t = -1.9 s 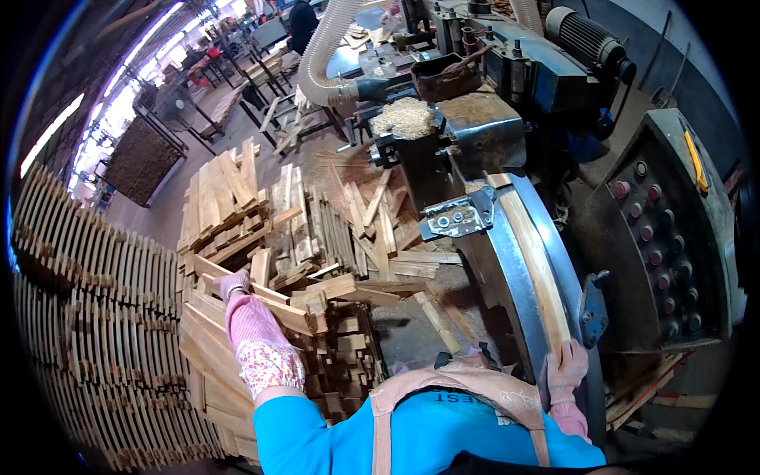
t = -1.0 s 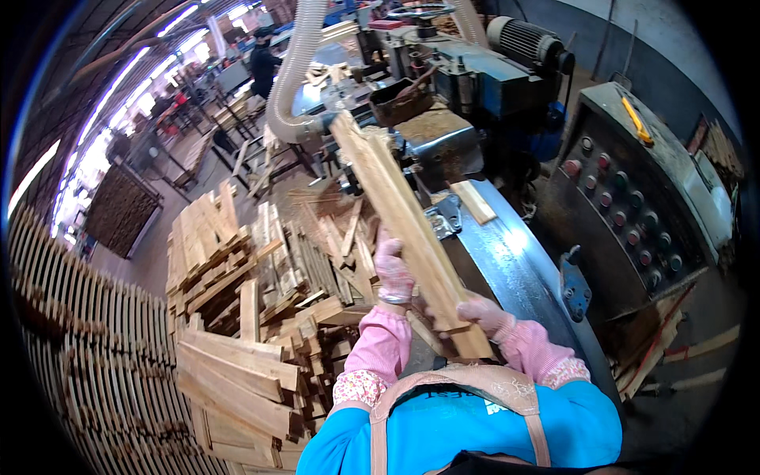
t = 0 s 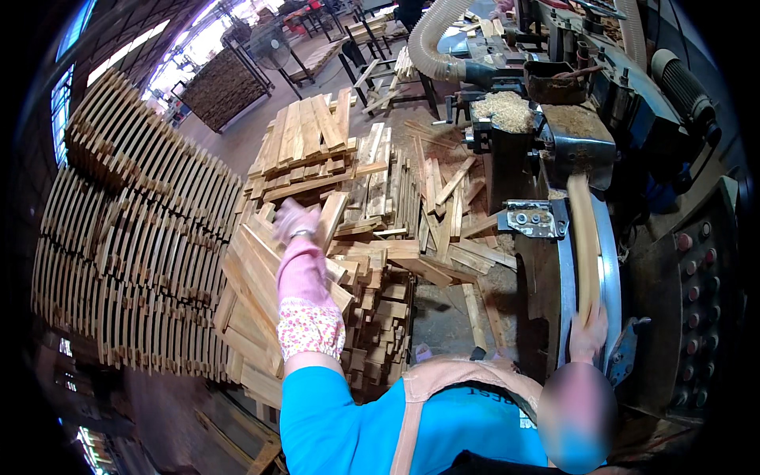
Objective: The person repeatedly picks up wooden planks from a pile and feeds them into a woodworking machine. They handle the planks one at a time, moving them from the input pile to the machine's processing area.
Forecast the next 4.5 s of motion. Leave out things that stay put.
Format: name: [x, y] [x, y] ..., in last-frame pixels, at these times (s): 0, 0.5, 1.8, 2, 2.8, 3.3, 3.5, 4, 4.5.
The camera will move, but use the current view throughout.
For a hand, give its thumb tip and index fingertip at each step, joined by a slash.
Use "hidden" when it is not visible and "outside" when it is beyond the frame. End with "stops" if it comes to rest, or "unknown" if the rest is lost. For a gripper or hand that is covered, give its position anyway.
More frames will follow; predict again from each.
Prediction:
pair of narrow wooden planks: [291, 259] [282, 253] [591, 245] [586, 234] hidden hidden hidden hidden hidden
pale wooden plank: hidden hidden [300, 249] [356, 211] [590, 235] [580, 214] hidden hidden hidden
pale wooden plank: hidden hidden hidden [270, 279] [289, 258] [513, 237] [593, 271] [593, 244] [593, 244]
pale wooden plank: hidden hidden hidden hidden hidden [272, 274] [279, 283] [307, 237] [578, 254]
pale wooden plank: hidden hidden hidden hidden hidden hidden hidden [262, 270] [277, 272]
left hand: [322, 209]/[294, 203] [287, 244]/[268, 241] [286, 228]/[277, 221] [351, 187]/[338, 166] [284, 237]/[275, 231] [330, 231]/[301, 217] [282, 272]/[256, 270] [298, 233]/[289, 230] [301, 251]/[281, 245]
right hand: [579, 320]/[599, 302] [588, 309]/[601, 298] [578, 264]/[586, 251] [494, 223]/[496, 210] [586, 257]/[590, 246] [527, 273]/[528, 254] [589, 339]/[602, 320] [552, 238]/[557, 225] [574, 327]/[586, 305]

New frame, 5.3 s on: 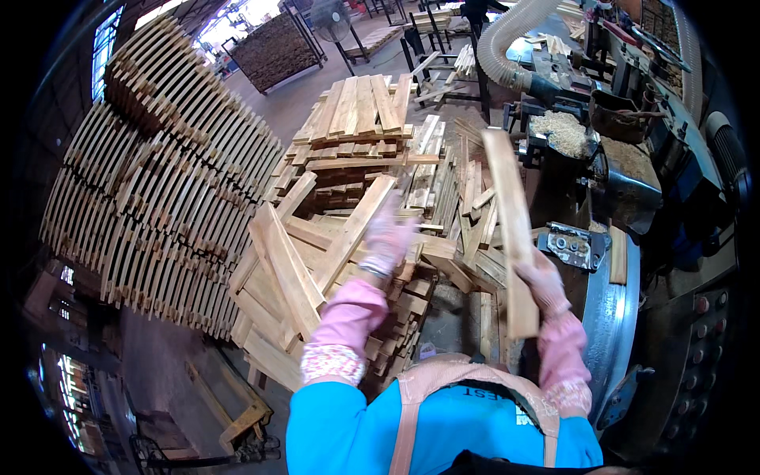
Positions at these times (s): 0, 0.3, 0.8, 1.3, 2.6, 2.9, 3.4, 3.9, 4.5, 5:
pale wooden plank: [514, 233] [613, 317] [618, 278] hidden hidden hidden hidden hidden hidden hidden
pale wooden plank: [291, 261] [292, 260] [375, 209] [609, 307] hidden hidden hidden hidden hidden hidden
pale wooden plank: [280, 271] [282, 266] [362, 216] [451, 238] [616, 299] [616, 282] [616, 282] hidden hidden hidden
reddish wooden plank: hidden hidden [282, 275] [282, 275] [275, 268] [292, 247] [595, 280] [619, 263] [625, 237] hidden
long tan wooden plank: [351, 235] [351, 235] [351, 235] [351, 235] [351, 235] [351, 235] [351, 235] [394, 187] [593, 312] [664, 247]
pale wooden plank: hidden hidden hidden hidden hidden hidden hidden [407, 175] [586, 311] [618, 280]
left hand: [413, 219]/[395, 196] [303, 263]/[278, 248] [391, 214]/[359, 183] [454, 240]/[438, 219] [286, 270]/[269, 263] [302, 244]/[297, 239] [361, 263]/[345, 237] [366, 252]/[350, 229] [556, 315]/[558, 305] [514, 257]/[513, 254]
right hand: [520, 270]/[521, 248] [591, 383]/[607, 368] [557, 242]/[556, 234] [590, 367]/[601, 352] [602, 341]/[610, 333] [578, 267]/[582, 260] [576, 347]/[592, 323] [607, 277]/[611, 273] [552, 410]/[586, 396] [611, 343]/[638, 339]

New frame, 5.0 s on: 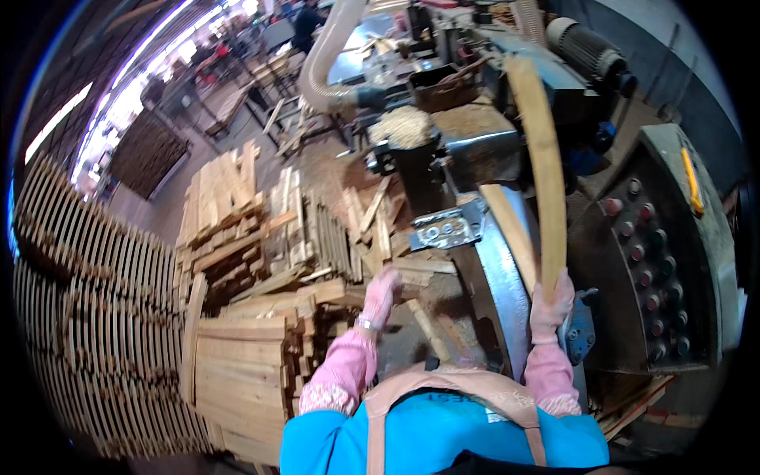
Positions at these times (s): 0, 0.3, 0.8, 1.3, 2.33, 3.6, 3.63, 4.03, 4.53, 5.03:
long tan wooden plank: [545, 178] [529, 235] [546, 289] [510, 237] hidden hidden hidden hidden hidden hidden
orange-brown wooden plank: [243, 243] [243, 243] [250, 243] [329, 218] [506, 230] hidden hidden hidden hidden hidden
long tan wooden plank: [191, 338] [191, 338] [191, 338] [191, 338] [199, 305] [500, 184] [502, 187] [541, 277] [512, 222] [490, 193]
wide wooden plank: hidden hidden hidden hidden hidden [223, 414] [223, 414] [246, 427] [208, 358] [476, 251]
left hand: [396, 268]/[397, 264] [299, 222]/[306, 226] [269, 230]/[275, 234] [382, 235]/[387, 241] [208, 324]/[200, 324] [310, 280]/[297, 271] [287, 289]/[271, 282] [229, 411]/[229, 417] [194, 352]/[192, 348] [426, 269]/[424, 258]
right hand: [538, 290]/[563, 272] [531, 334]/[554, 317] [554, 383]/[568, 378] [486, 293]/[502, 268] [512, 240]/[516, 240] [511, 261]/[529, 241] [513, 268]/[531, 250] [554, 347]/[565, 332] [495, 247]/[500, 239] [497, 349]/[517, 320]

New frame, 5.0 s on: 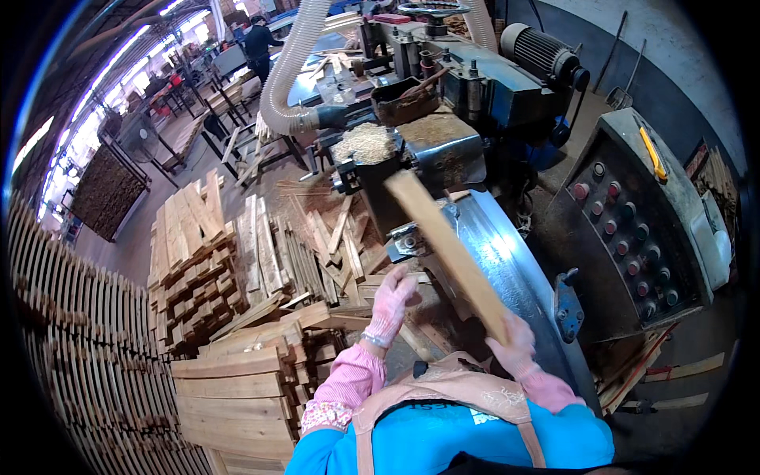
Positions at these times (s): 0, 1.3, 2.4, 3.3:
wide wooden plank: [450, 254] [491, 245] [476, 233] hidden
wide wooden plank: [235, 437] [238, 448] [501, 223] [494, 246]
left hand: [406, 279]/[401, 269] [216, 446]/[224, 442] [388, 317]/[382, 310] [217, 432]/[224, 425]
right hand: [489, 344]/[502, 312] [512, 303]/[521, 287] [516, 308]/[533, 285] [512, 303]/[517, 291]

